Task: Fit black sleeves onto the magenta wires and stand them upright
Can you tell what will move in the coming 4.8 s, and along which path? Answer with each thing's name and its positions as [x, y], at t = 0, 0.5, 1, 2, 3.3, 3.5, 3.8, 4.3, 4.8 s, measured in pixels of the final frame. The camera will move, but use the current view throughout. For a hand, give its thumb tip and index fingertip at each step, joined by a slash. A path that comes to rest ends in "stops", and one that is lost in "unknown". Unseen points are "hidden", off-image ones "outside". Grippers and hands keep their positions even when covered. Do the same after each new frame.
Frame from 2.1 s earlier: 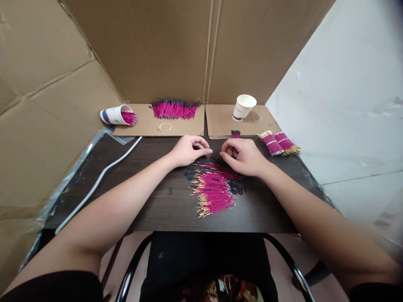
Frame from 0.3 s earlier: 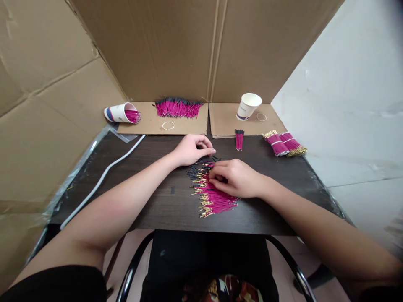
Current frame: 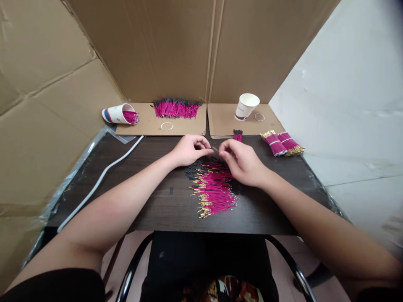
right hand: [222, 154]/[221, 157] [225, 146]/[221, 148] [225, 148]/[221, 150] [222, 150]/[218, 151] [223, 150]/[223, 152] [224, 148]/[224, 151] stops

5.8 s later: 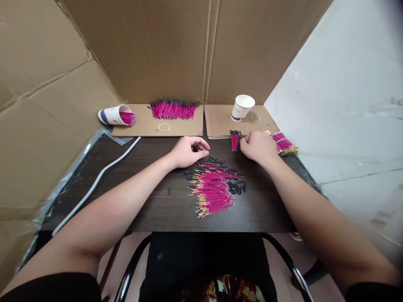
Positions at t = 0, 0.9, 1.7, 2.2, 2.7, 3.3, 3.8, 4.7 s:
magenta wire with gold tip: hidden hidden hidden [211, 175] [210, 171] [210, 170] [210, 170] [218, 150]
right hand: [244, 141]/[246, 146] [239, 141]/[240, 144] [212, 181]/[213, 181] [215, 177]/[217, 181] [215, 174]/[215, 176] [216, 175]/[217, 177] [215, 175]/[216, 177] [221, 155]/[222, 154]

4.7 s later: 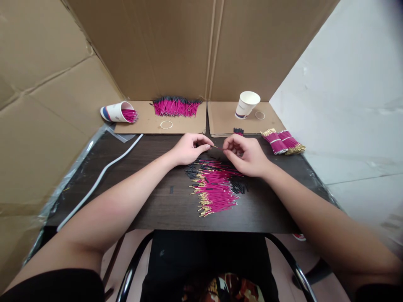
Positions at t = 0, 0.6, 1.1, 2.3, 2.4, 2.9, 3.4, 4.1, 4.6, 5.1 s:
left hand: [212, 148]/[213, 147] [212, 149]/[214, 148] [212, 150]/[215, 149] [211, 155]/[213, 155] [213, 156]/[214, 155] [212, 155]/[211, 157] [212, 155]/[213, 157] [209, 159]/[210, 159] [211, 147]/[209, 148] [212, 148]/[213, 146]

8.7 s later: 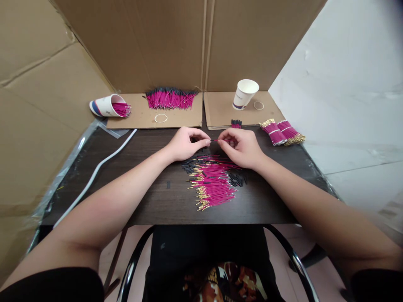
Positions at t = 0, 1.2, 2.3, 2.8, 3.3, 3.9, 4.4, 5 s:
magenta wire with gold tip: [217, 140] [216, 138] [247, 126] [242, 129] hidden hidden hidden hidden
small black sleeve: [212, 140] [211, 138] [243, 123] [241, 124] hidden hidden hidden hidden
left hand: [212, 142]/[211, 143] [209, 141]/[209, 141] [206, 148]/[201, 150] [207, 147]/[204, 148] [207, 146]/[204, 148] [207, 146]/[204, 148] [208, 147]/[204, 148] [216, 137]/[217, 139]
right hand: [219, 142]/[220, 145] [221, 140]/[222, 143] [244, 130]/[248, 137] [244, 131]/[245, 134] [238, 129]/[244, 135] [236, 129]/[244, 131] [240, 128]/[243, 131] [218, 131]/[222, 144]

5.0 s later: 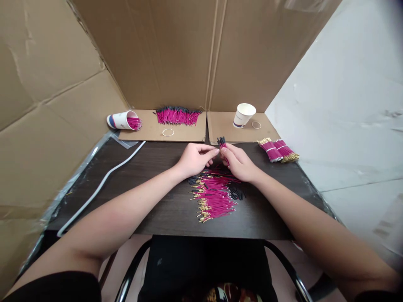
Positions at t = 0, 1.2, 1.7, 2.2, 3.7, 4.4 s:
small bunch of black-sleeved magenta wires: [223, 146] [236, 142] [239, 142] [236, 146] [227, 144] [241, 137]
left hand: [218, 152]/[219, 154] [211, 163]/[212, 165] [212, 161]/[212, 162] [213, 161]/[213, 164] [220, 151]/[217, 147] [215, 154]/[216, 150]
right hand: [220, 147]/[224, 158] [229, 139]/[235, 144] [232, 138]/[236, 142] [229, 139]/[232, 143] [218, 142]/[222, 149] [234, 133]/[235, 144]

